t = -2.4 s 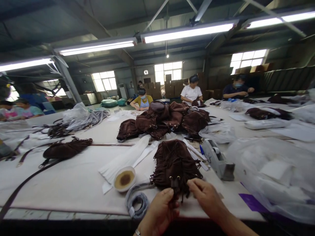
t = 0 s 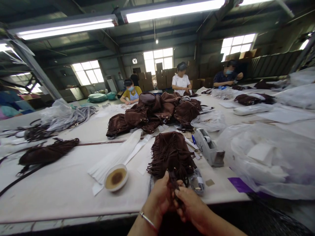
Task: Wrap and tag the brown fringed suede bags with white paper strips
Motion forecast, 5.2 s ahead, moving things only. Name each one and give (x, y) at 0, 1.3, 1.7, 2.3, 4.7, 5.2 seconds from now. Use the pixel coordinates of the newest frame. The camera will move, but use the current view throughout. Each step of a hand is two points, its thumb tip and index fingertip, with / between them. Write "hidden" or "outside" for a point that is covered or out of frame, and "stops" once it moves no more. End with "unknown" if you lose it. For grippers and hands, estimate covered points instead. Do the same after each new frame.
right hand: (173, 189)/(173, 197) (176, 181)/(169, 182) (173, 178)/(172, 181) (173, 175)/(172, 179) unknown

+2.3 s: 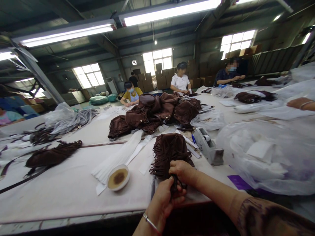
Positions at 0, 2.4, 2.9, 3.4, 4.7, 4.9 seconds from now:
white wrapping paper sheet: hidden hidden outside (199, 190) (183, 190) (173, 187)

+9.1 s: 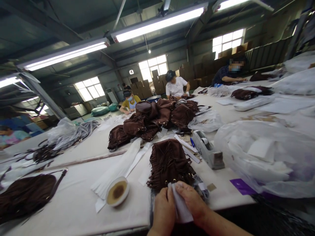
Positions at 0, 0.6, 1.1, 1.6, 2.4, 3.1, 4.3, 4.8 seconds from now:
white wrapping paper sheet: (180, 203) (180, 202) (177, 200) (177, 205) (176, 206) (170, 197) (167, 193) hidden
left hand: (170, 187)/(174, 194) (166, 193)/(170, 192) (166, 197)/(168, 187) (169, 202)/(175, 195) (171, 195)/(176, 200) (171, 203)/(175, 195) (168, 196)/(169, 193) unknown
right hand: (175, 185)/(175, 191) (174, 188)/(179, 195) (171, 187)/(174, 194) (169, 192)/(172, 192) (172, 195)/(175, 194) (175, 203)/(168, 200) (195, 154)/(192, 156) (211, 148)/(214, 150)

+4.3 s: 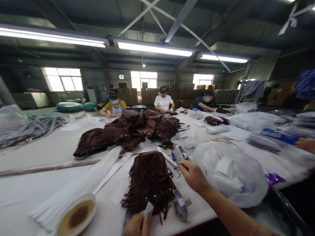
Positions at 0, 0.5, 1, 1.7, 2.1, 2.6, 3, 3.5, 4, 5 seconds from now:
white wrapping paper sheet: (148, 212) hidden hidden (150, 214) (150, 213) (149, 214) (150, 214) (149, 213) (152, 213) (151, 227)
piece of clear tape: hidden (193, 164) (197, 177) (152, 216) (150, 215) (148, 216) (150, 214) hidden hidden hidden
right hand: (179, 168)/(176, 170) (192, 163)/(194, 166) (198, 175)/(199, 180) (153, 212)/(157, 223) (151, 211)/(154, 220) (149, 211)/(153, 221) (153, 209)/(156, 216) (154, 210)/(153, 220) (155, 214)/(151, 203) (149, 210)/(158, 220)

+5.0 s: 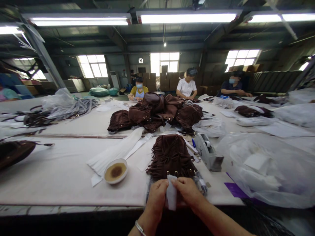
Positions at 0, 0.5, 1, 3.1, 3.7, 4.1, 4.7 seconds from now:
piece of clear tape: hidden hidden hidden (222, 168) (165, 199) (167, 197) hidden
left hand: (170, 180)/(173, 185) (166, 179)/(172, 188) (173, 191)/(174, 194) (168, 197)/(167, 195) (163, 202)/(165, 196) (164, 205)/(166, 193) (165, 199)/(166, 194)
right hand: (170, 179)/(177, 189) (173, 179)/(178, 188) (171, 189)/(171, 193) (221, 167)/(221, 171) (165, 197)/(169, 209) (168, 197)/(171, 208) (170, 198)/(170, 198)

